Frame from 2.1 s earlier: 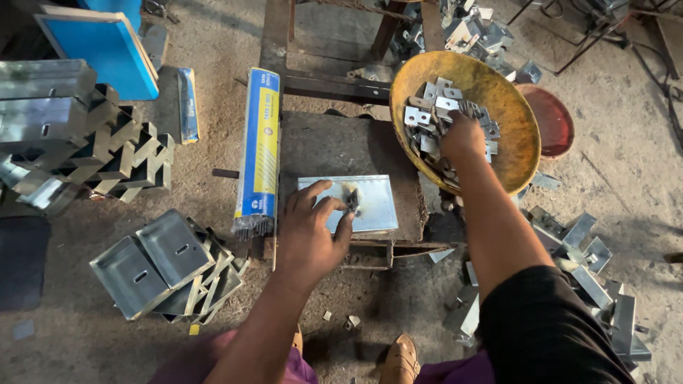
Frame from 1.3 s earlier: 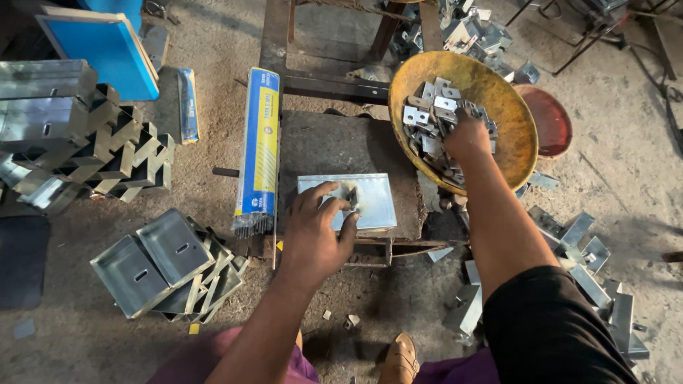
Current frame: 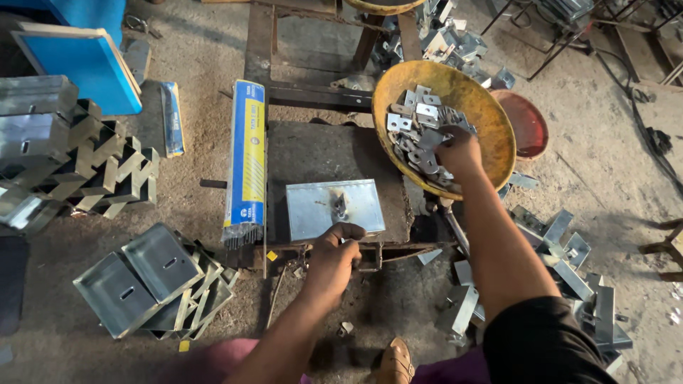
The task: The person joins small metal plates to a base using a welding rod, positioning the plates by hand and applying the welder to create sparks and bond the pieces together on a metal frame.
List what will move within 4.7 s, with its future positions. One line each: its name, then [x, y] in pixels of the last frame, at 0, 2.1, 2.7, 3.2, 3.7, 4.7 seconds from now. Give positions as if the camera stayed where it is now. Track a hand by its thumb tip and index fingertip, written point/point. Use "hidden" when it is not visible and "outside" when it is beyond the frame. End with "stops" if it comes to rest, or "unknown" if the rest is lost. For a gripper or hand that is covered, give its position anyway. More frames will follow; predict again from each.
black electrode holder with welding rod: hidden [615, 347] [590, 304] [539, 312] [491, 327] [472, 335]
small metal plate with hole: hidden [361, 252] [308, 224] [306, 229] stops
left hand: [356, 248]/[362, 237] [352, 257]/[347, 255] [300, 234]/[304, 242] [303, 238]/[294, 242] [302, 237]/[300, 243] [302, 236]/[303, 247]
right hand: [435, 148]/[440, 131] [610, 343]/[606, 345] [561, 335]/[578, 299] [496, 344]/[531, 310] [456, 365]/[492, 315] [443, 366]/[463, 339]

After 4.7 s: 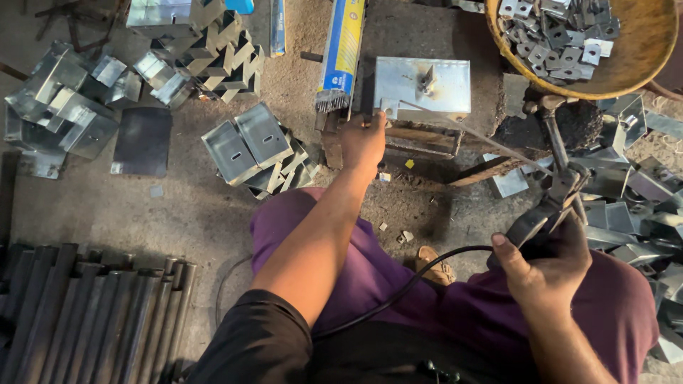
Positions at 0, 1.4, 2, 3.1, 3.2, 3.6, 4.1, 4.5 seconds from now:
black electrode holder with welding rod: [542, 214] hidden [554, 208] [548, 208] [568, 207] [458, 242] [368, 229] [369, 224]
left hand: [382, 112]/[382, 125] [379, 114]/[380, 120] [383, 106]/[381, 119] [380, 105]/[380, 118] [380, 102]/[381, 117] [408, 131]/[405, 141] [434, 200]/[419, 196] [429, 205]/[418, 201]
right hand: [499, 235]/[530, 219] [531, 221]/[553, 189] [526, 219]/[550, 190] [524, 220]/[550, 189] [532, 218]/[557, 196] [459, 261]/[479, 227] [372, 260]/[372, 220] [374, 249]/[365, 212]

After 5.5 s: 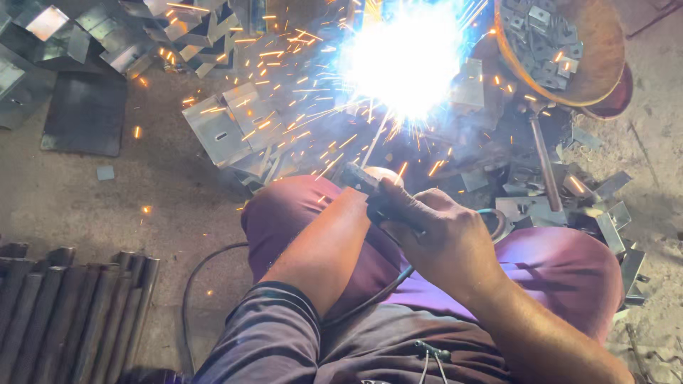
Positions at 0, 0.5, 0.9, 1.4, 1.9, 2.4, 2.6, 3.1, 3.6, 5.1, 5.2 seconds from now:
galvanized metal box with center loop: [443, 84] [443, 84] [443, 84] [443, 84] [483, 86] [452, 97] [447, 94] [432, 89] [436, 87] [425, 89] [425, 89]
black electrode holder with welding rod: [384, 198] [396, 192] [395, 189] [616, 149] [595, 184] [604, 189] [597, 191] [580, 185] [569, 171] [563, 176] [558, 178]
small metal plate with hole: [411, 94] [411, 94] [411, 94] [411, 94] [434, 74] [453, 57] [459, 52] [445, 52] [456, 57] [438, 58] [438, 58]
small metal plate with hole: hidden hidden hidden hidden hidden hidden hidden hidden hidden [390, 159] [386, 140]
left hand: [436, 154]/[427, 150] [436, 147]/[429, 141] [438, 150]/[432, 142] [394, 207]/[392, 199] [454, 85]/[425, 83] [417, 78]/[413, 79] [410, 65]/[408, 68] [408, 72]/[388, 60] [398, 94]/[394, 87] [380, 164]/[375, 163] [375, 147]/[372, 148]
right hand: [384, 222]/[382, 182] [400, 219]/[405, 172] [401, 219]/[401, 167] [618, 165]/[612, 166] [627, 178]/[597, 175] [627, 183]/[604, 180] [622, 183]/[600, 179] [593, 174]/[587, 167] [547, 172]/[576, 151] [542, 175]/[563, 160] [535, 182]/[556, 166]

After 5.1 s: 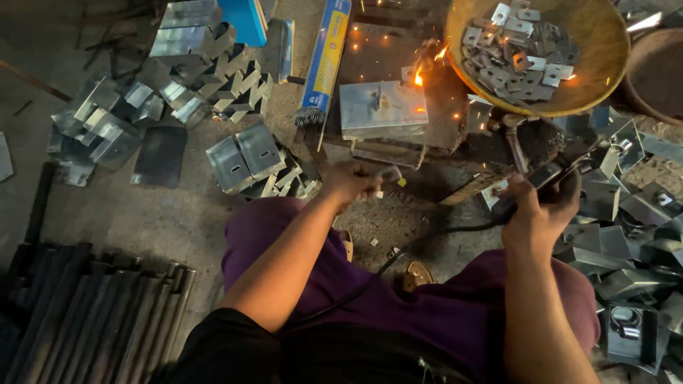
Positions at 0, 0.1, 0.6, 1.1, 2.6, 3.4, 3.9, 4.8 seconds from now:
black electrode holder with welding rod: [544, 178] [534, 181] [476, 202] [469, 202] [484, 201] [485, 202] [490, 203] [493, 197]
small metal plate with hole: [391, 174] [379, 157] [341, 132] [338, 130] [341, 132] stops
left hand: [379, 179]/[377, 179] [370, 164]/[370, 165] [351, 137]/[351, 144] [353, 136]/[354, 142] [354, 137]/[353, 146] stops
right hand: [516, 179]/[547, 160] [503, 187]/[534, 168] [447, 212]/[479, 181] [441, 213]/[469, 187] [460, 205]/[484, 179] [466, 202]/[483, 176] [482, 193]/[487, 177] [473, 196]/[492, 183]

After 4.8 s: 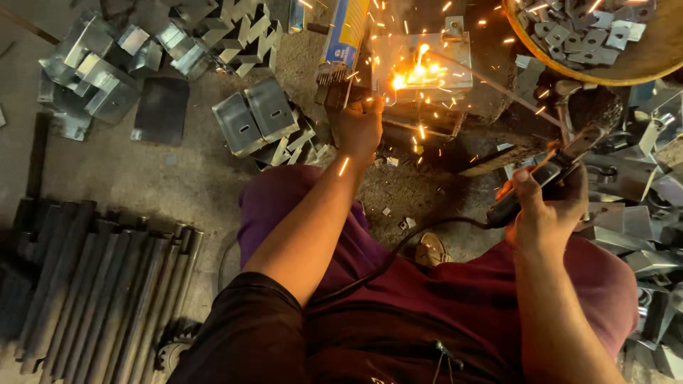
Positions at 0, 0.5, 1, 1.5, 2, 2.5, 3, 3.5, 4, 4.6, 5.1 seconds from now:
black electrode holder with welding rod: [541, 178] [432, 217] [387, 212] [380, 214] [383, 219] [383, 211] [384, 212] [381, 209] [387, 208] [580, 195] [544, 174]
small metal plate with hole: [386, 94] [407, 100] stops
left hand: [380, 100]/[378, 112] [429, 147]/[424, 150] [446, 194]/[437, 189] [444, 196]/[437, 191] [446, 195]/[442, 189] [450, 194]/[446, 188] [444, 194]/[442, 188] [451, 168]/[451, 161] [426, 197]/[428, 190] [407, 204]/[417, 193] [408, 212]/[408, 196]
right hand: [518, 175]/[541, 163] [407, 240]/[447, 190] [377, 236]/[387, 190] [376, 227]/[379, 189] [377, 237]/[385, 193] [377, 230]/[383, 190] [381, 231]/[383, 190] [381, 221]/[380, 188] [379, 222]/[392, 184] [573, 179]/[600, 164] [527, 170]/[547, 154]

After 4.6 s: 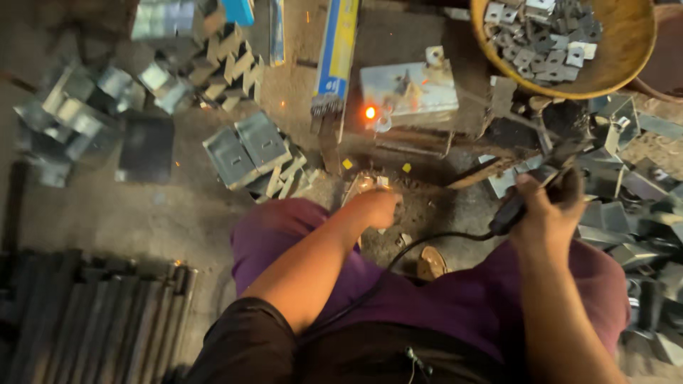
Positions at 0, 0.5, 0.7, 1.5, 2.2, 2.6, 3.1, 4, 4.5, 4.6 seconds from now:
galvanized metal box with center loop: [409, 92] [409, 92] [409, 92] [409, 92] [409, 92] [409, 92] [409, 92] [392, 96] [494, 235] [518, 194]
black electrode holder with welding rod: [533, 190] [501, 174] [496, 173] [491, 177] [492, 174] [489, 171] [516, 187] [618, 280] [542, 355] [539, 356]
left hand: [389, 218]/[398, 206] [391, 225]/[389, 210] [389, 224]/[391, 211] [389, 228]/[387, 213] [382, 220]/[389, 206] [403, 207]/[401, 196] [378, 136]/[384, 135] [370, 97]/[368, 106] [490, 198]/[477, 195] [539, 137]/[523, 139]
right hand: [524, 176]/[544, 160] [485, 173]/[501, 157] [482, 173]/[497, 154] [479, 176]/[493, 156] [480, 175]/[491, 155] [482, 169]/[496, 155] [535, 162]/[528, 156] [658, 279]/[632, 265] [545, 331]/[523, 327] [547, 331]/[526, 329]

